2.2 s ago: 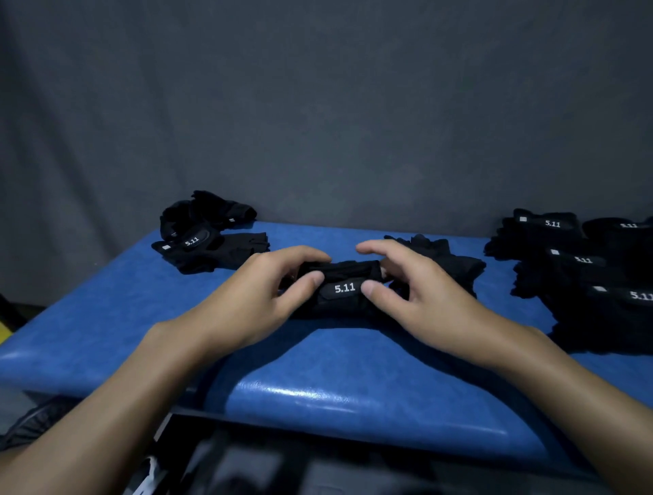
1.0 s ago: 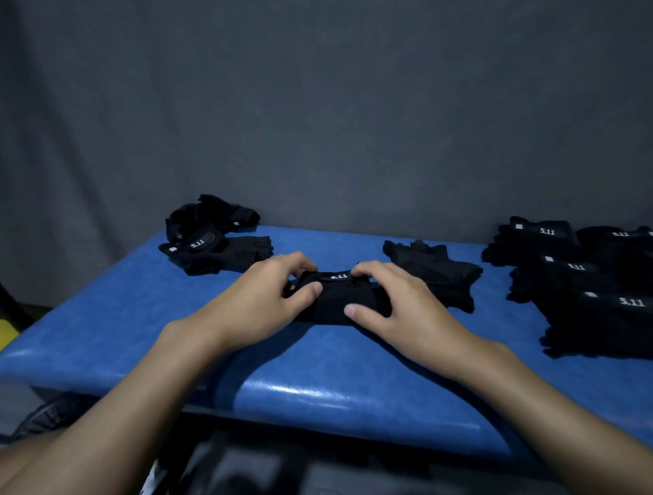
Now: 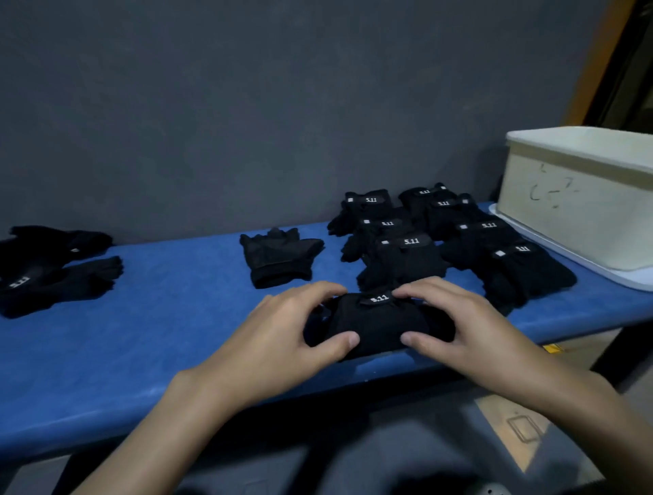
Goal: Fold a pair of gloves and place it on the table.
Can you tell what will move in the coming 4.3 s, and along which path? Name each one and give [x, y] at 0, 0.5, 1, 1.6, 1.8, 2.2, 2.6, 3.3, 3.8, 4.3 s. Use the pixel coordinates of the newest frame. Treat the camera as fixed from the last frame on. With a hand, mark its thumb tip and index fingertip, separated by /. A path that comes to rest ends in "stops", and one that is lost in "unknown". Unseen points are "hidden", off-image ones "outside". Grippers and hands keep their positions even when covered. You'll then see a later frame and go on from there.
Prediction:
folded pair of black gloves: [377, 322] [429, 298] [426, 296] [432, 293] [435, 293] [434, 294] [431, 295] [425, 286] stops
black fingerless glove with padded palm: [280, 257] [280, 257] [280, 257] [280, 257] [280, 257] [280, 257] [280, 257] [280, 257] [266, 255] [268, 252]
left hand: [356, 337]/[349, 289] [414, 305]/[394, 269] [412, 299]/[398, 265] [418, 297]/[404, 256] [422, 296]/[407, 255] [420, 298]/[411, 264] [414, 305]/[399, 271] [392, 283]/[381, 250] [260, 279]/[257, 255] [251, 273]/[258, 270]
right hand: [397, 339]/[387, 296] [440, 316]/[439, 273] [438, 309]/[437, 267] [447, 303]/[444, 257] [446, 301]/[445, 252] [445, 299]/[444, 258] [437, 307]/[434, 264] [413, 292]/[409, 243] [272, 275]/[272, 246] [271, 275]/[278, 255]

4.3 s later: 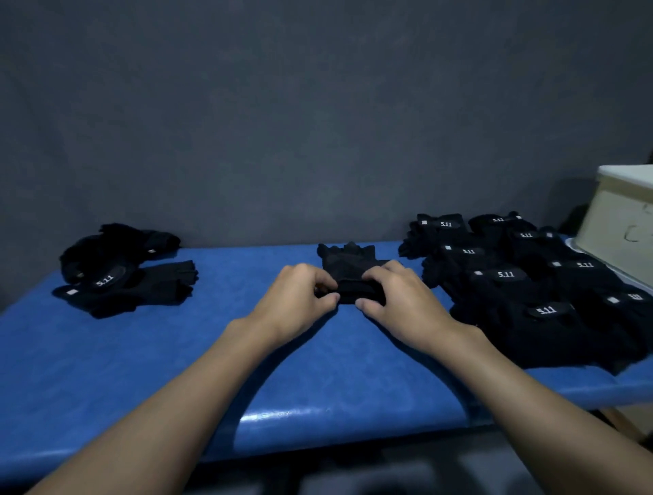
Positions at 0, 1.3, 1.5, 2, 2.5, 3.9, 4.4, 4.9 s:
black fingerless glove with padded palm: [350, 272] [250, 305] [261, 310] stops
black fingerless glove with 5.11 strap: [130, 289] [130, 289] [152, 284] [149, 283] [172, 236] [265, 251] [268, 258] [270, 276]
left hand: [335, 293]/[340, 290] [177, 271]/[174, 253] [127, 281]/[130, 269] [134, 267]/[141, 253] [146, 213]/[153, 223] [226, 220]/[207, 196] [243, 247]/[212, 188] [249, 266]/[246, 265]
right hand: [355, 297]/[359, 275] [195, 274]/[197, 258] [155, 285]/[161, 262] [157, 252]/[157, 260] [185, 214]/[203, 176] [278, 223]/[271, 225] [278, 231]/[289, 243] [290, 250]/[294, 237]

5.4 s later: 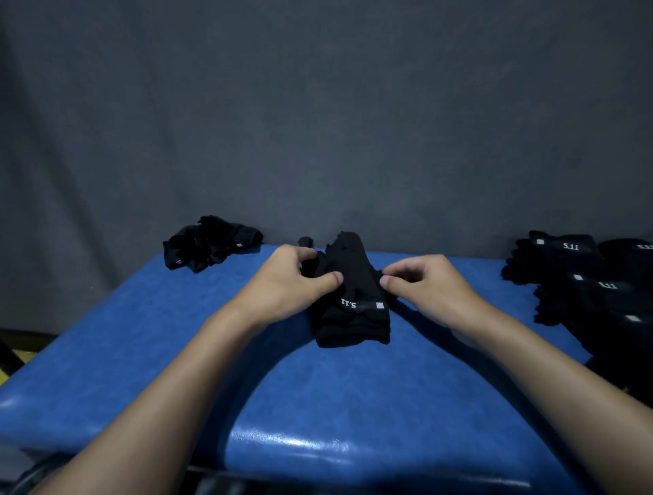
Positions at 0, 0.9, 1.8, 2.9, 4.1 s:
black fingerless glove with 5.11 strap: [352, 284] [344, 291] [355, 294] [350, 295] [343, 297]
left hand: [340, 275]/[333, 262] [336, 300]/[315, 263] [349, 330]/[351, 299] [333, 287]/[342, 274] [338, 324]/[325, 274]
right hand: [379, 278]/[377, 278] [349, 285]/[344, 265] [396, 291]/[395, 286] [360, 294]/[355, 281] [358, 310]/[350, 278]

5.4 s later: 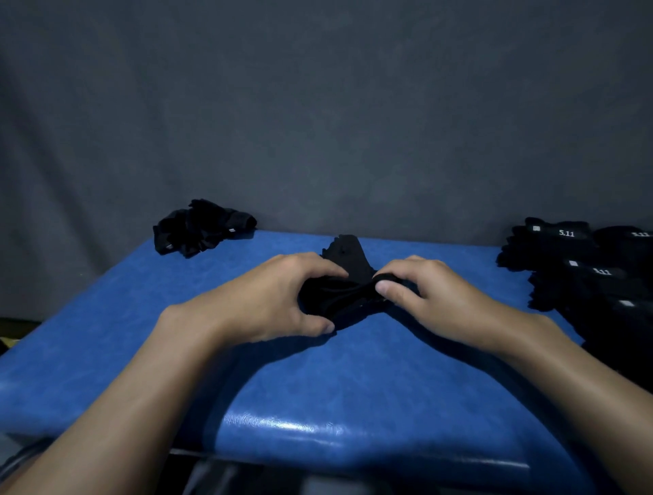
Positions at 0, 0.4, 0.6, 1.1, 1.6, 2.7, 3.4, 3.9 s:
black fingerless glove with padded palm: [347, 296] [350, 290] [354, 293] [348, 289] [350, 286] [459, 253] [459, 247] [461, 252]
black fingerless glove with 5.11 strap: [347, 281] [350, 282] [354, 287] [348, 284] [350, 281] [457, 250] stops
left hand: [334, 324]/[352, 276] [327, 272]/[338, 275] [328, 261]/[336, 269] [325, 257]/[323, 252] [332, 282]/[331, 259] [434, 260]/[431, 233] [432, 253]/[428, 223] [322, 244]/[313, 224]
right hand: [377, 285]/[371, 292] [373, 298]/[370, 281] [372, 274]/[368, 273] [365, 262]/[375, 240] [360, 299]/[359, 264] [475, 264]/[481, 244] [486, 254]/[483, 238] [374, 251]/[377, 236]

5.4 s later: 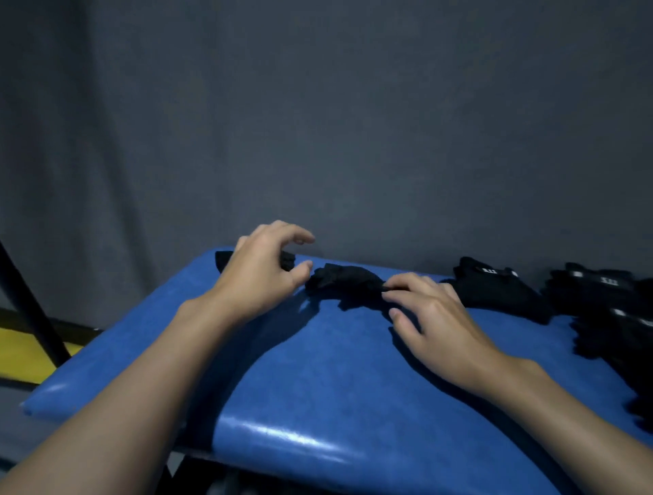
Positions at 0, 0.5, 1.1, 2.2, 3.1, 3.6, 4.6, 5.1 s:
black fingerless glove: [349, 285] [384, 305] [390, 314] [394, 324] [376, 323] [394, 343] stops
black fingerless glove with 5.11 strap: [233, 261] [233, 261] [233, 261] [233, 261] [233, 261] [253, 262] [277, 254] [309, 278]
left hand: [310, 260]/[314, 240] [367, 299]/[372, 286] [371, 314]/[376, 303] [393, 341]/[377, 295] [341, 279]/[335, 257] [244, 261]/[246, 252] [256, 215]/[266, 217] [315, 241]/[307, 226]
right hand: [391, 307]/[378, 295] [404, 340]/[398, 316] [406, 334]/[412, 328] [409, 329]/[401, 294] [373, 319]/[369, 295] [278, 292]/[277, 271] [310, 244]/[308, 235] [334, 225]/[331, 203]

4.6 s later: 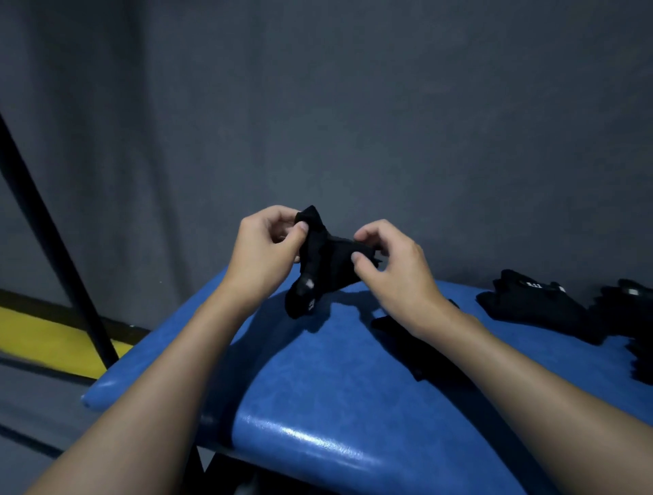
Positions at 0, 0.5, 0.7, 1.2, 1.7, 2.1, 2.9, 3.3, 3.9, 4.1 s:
black fingerless glove: [418, 349] [418, 349] [418, 349] [418, 349] [418, 349] [418, 349] [418, 349] [418, 349] [446, 370] [448, 369]
black fingerless glove with 5.11 strap: [324, 263] [357, 289] [363, 289] [393, 265] [447, 285] [436, 311] [442, 322] [438, 328] [443, 327] [444, 330]
left hand: [301, 224]/[311, 225] [361, 251]/[352, 236] [377, 263]/[368, 242] [376, 229]/[379, 220] [402, 256]/[393, 250] [410, 293]/[405, 275] [425, 312]/[416, 290] [427, 332]/[406, 303] [428, 352]/[430, 345] [428, 375]/[428, 348]
right hand: [354, 253]/[353, 245] [380, 236]/[380, 214] [387, 238]/[388, 216] [423, 246]/[450, 206] [466, 264]/[495, 236] [449, 293]/[452, 283] [452, 315]/[456, 292] [448, 331]/[456, 305] [456, 357]/[446, 341] [466, 360]/[454, 346]

